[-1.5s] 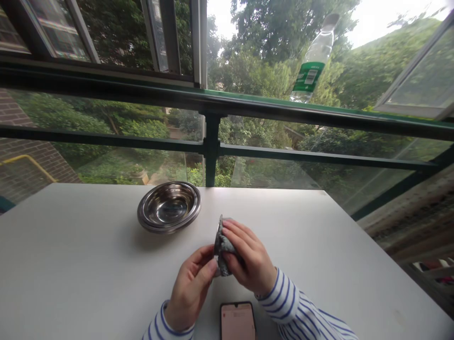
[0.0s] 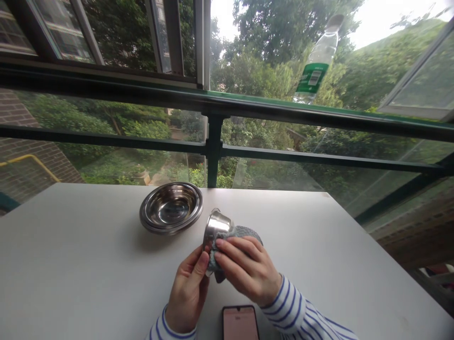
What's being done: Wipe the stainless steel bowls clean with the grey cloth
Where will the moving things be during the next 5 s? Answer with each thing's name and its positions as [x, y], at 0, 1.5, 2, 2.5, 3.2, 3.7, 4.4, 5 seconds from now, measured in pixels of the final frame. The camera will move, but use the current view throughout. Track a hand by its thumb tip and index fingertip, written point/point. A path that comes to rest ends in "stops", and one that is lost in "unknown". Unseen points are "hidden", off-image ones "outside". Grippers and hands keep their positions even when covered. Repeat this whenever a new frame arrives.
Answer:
small stainless steel bowl: [219, 238] [226, 251] [226, 248] [223, 245] [225, 246] [230, 245] [221, 248] [228, 244]
grey cloth: [234, 246] [233, 246] [240, 244] [223, 247] [229, 244] [234, 242] [222, 250] [228, 243]
left hand: [210, 253]/[214, 244] [210, 261]/[219, 251] [212, 258]/[220, 246] [212, 256]/[215, 242] [215, 258]/[218, 242] [219, 264]/[224, 246] [214, 256]/[216, 238] [219, 262]/[222, 243]
right hand: [227, 266]/[216, 255] [236, 251]/[228, 232] [240, 234]/[232, 220] [228, 259]/[218, 240] [233, 248]/[226, 231] [237, 240]/[229, 226] [225, 261]/[216, 246] [233, 247]/[225, 233]

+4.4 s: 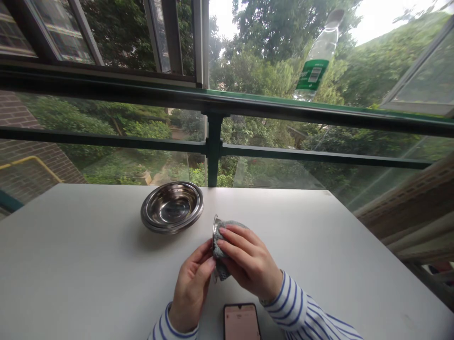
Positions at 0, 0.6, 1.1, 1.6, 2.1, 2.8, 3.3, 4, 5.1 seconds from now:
small stainless steel bowl: [222, 246] [228, 243] [229, 243] [226, 242] [222, 245] [224, 243] [226, 243] [225, 244] [233, 247]
grey cloth: [223, 248] [229, 242] [236, 242] [229, 244] [222, 248] [223, 246] [226, 246] [225, 246] [244, 244]
left hand: [215, 254]/[217, 237] [220, 261]/[223, 242] [224, 266]/[229, 246] [218, 262]/[222, 244] [214, 256]/[217, 241] [214, 260]/[217, 242] [217, 262]/[221, 244] [216, 258]/[219, 242] [220, 262]/[226, 244]
right hand: [226, 260]/[216, 245] [234, 245]/[225, 231] [239, 239]/[230, 225] [234, 246]/[225, 230] [226, 260]/[216, 245] [230, 257]/[219, 240] [230, 257]/[220, 243] [228, 259]/[218, 243] [242, 234]/[233, 223]

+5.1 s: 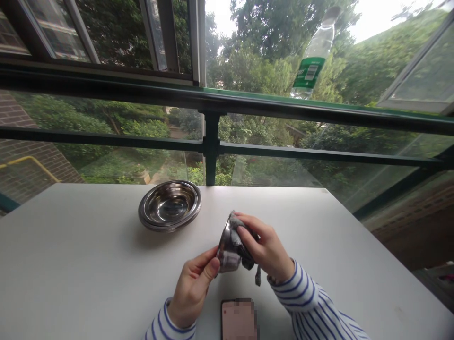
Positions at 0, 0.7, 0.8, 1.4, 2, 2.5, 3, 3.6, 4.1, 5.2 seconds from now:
small stainless steel bowl: [231, 245] [223, 243] [221, 241] [218, 240] [216, 241] [215, 236] [215, 239] [220, 243] [225, 245] [227, 255]
grey cloth: [242, 242] [244, 240] [245, 238] [241, 236] [227, 236] [250, 229] [228, 244] [234, 255] [240, 252] [243, 255]
left hand: [218, 259]/[223, 242] [206, 249]/[209, 235] [201, 245]/[203, 235] [198, 242]/[198, 233] [197, 241]/[199, 236] [192, 239]/[193, 232] [196, 240]/[199, 235] [204, 242]/[207, 240] [208, 244]/[214, 243] [212, 245]/[218, 248]
right hand: [240, 232]/[231, 221] [243, 226]/[234, 215] [244, 225]/[235, 215] [243, 229]/[234, 216] [229, 250]/[219, 229] [255, 231]/[248, 214] [238, 260]/[226, 244] [229, 272]/[215, 257] [232, 268]/[218, 254] [229, 266]/[218, 252]

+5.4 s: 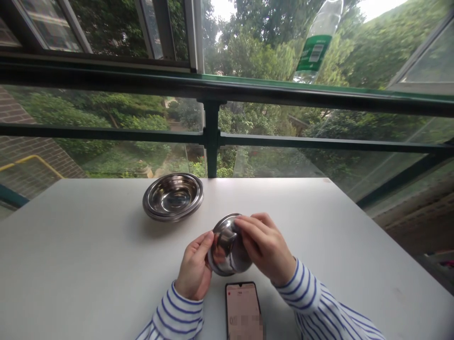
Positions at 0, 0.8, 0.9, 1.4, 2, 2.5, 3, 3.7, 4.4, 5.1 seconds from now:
small stainless steel bowl: [230, 245] [226, 238] [228, 238] [224, 238] [221, 239] [226, 245] stops
grey cloth: [248, 236] [254, 249] [249, 250] [247, 248] [243, 232] [245, 236] [246, 232] [248, 241] stops
left hand: [216, 233]/[221, 236] [203, 230]/[207, 226] [203, 230]/[207, 227] [200, 231]/[204, 226] [196, 231]/[199, 225] [209, 233]/[211, 232] [209, 233]/[213, 231] [214, 233]/[218, 234] [213, 235]/[219, 238] [210, 231]/[213, 231]
right hand: [240, 242]/[228, 229] [233, 282]/[220, 272] [230, 283]/[217, 272] [238, 274]/[225, 262] [251, 255]/[244, 237] [250, 248]/[239, 231] [253, 244]/[241, 228] [237, 259]/[224, 246] [233, 262]/[221, 248] [238, 259]/[226, 247]

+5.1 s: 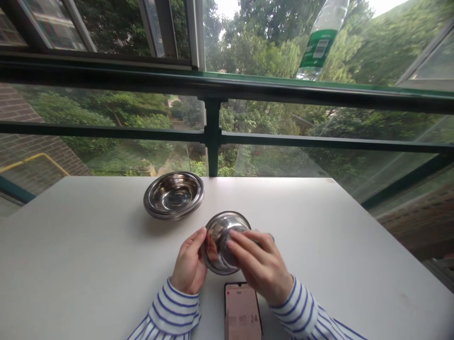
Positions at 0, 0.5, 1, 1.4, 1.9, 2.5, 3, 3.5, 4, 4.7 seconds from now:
grey cloth: [246, 239] [236, 233] [235, 239] [239, 243] [240, 247] [244, 232] [245, 229] [233, 237] [231, 234] [253, 235]
left hand: [209, 229]/[213, 230] [206, 228]/[209, 227] [208, 230]/[210, 229] [203, 228]/[205, 226] [200, 228]/[203, 225] [207, 228]/[211, 228] [217, 232]/[222, 233] [218, 234]/[226, 232] [221, 239]/[228, 232] [214, 233]/[221, 228]
right hand: [237, 258]/[226, 246] [237, 254]/[226, 239] [228, 260]/[217, 245] [232, 262]/[221, 248] [231, 267]/[220, 257] [242, 255]/[233, 239] [246, 247]/[236, 230] [234, 255]/[225, 241] [237, 249]/[226, 235] [253, 228]/[245, 218]

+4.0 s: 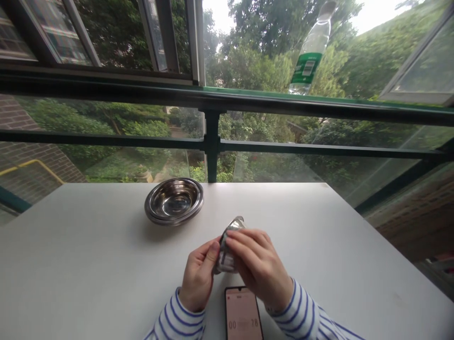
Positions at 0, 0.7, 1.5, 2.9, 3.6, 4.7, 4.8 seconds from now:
small stainless steel bowl: [231, 246] [231, 248] [222, 240] [229, 244] [231, 247] [229, 244] [227, 244]
grey cloth: [231, 240] [252, 241] [234, 247] [241, 234] [242, 237] [248, 256] [253, 254]
left hand: [221, 246]/[228, 239] [214, 240]/[221, 235] [198, 235]/[200, 229] [219, 240]/[225, 235] [220, 242]/[226, 239] [206, 234]/[212, 230] [206, 234]/[212, 229]
right hand: [237, 255]/[226, 242] [252, 234]/[244, 224] [242, 276]/[231, 255] [238, 261]/[223, 237] [237, 265]/[222, 243] [240, 291]/[224, 286] [247, 285]/[233, 279]

